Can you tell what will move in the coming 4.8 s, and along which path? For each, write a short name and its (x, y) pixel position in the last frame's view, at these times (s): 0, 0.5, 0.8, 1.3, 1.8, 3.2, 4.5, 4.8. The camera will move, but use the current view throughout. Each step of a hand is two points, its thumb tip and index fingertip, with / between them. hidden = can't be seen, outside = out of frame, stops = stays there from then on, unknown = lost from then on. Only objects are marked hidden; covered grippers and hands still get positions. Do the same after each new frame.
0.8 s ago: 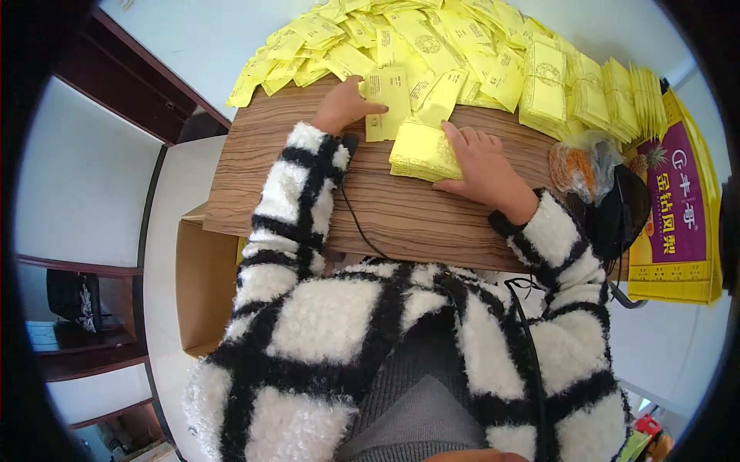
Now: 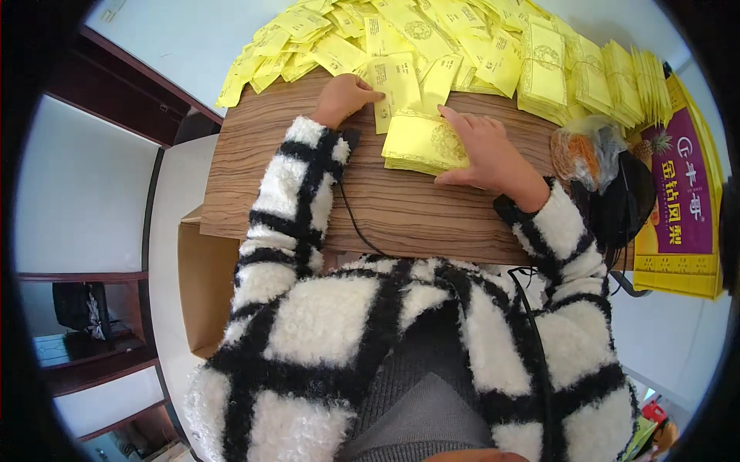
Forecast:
yellow printed paper envelope: (397, 90) (399, 90) (394, 84) (459, 105) (449, 131) (446, 140) stops
left hand: (381, 96)/(365, 100) (387, 100)/(371, 105) (383, 87)/(371, 91) (419, 98)/(417, 91) (434, 153)/(445, 103) (422, 162)/(439, 115) (362, 67)/(361, 63) (365, 66)/(363, 66)

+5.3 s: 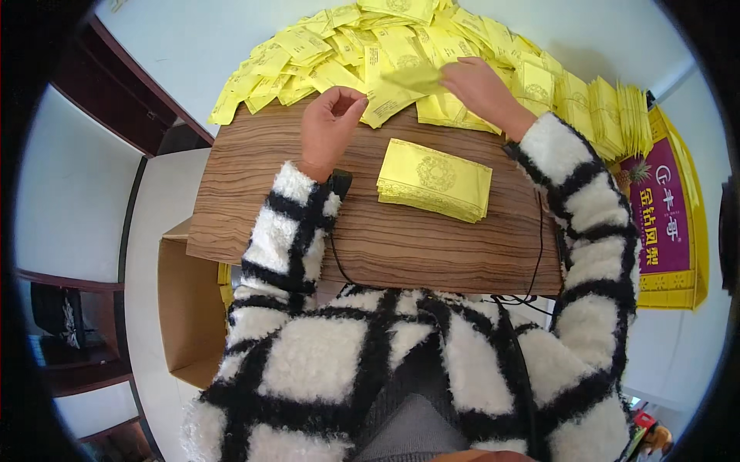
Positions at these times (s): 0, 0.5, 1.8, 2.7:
yellow printed paper envelope: (417, 79) (428, 77) (439, 156) (435, 169)
left hand: (364, 102)/(362, 98) (394, 113)/(393, 110) (393, 122)/(399, 115) (389, 134)/(390, 124)
right hand: (443, 87)/(448, 82) (446, 71)/(454, 85) (473, 157)/(470, 137) (482, 147)/(484, 145)

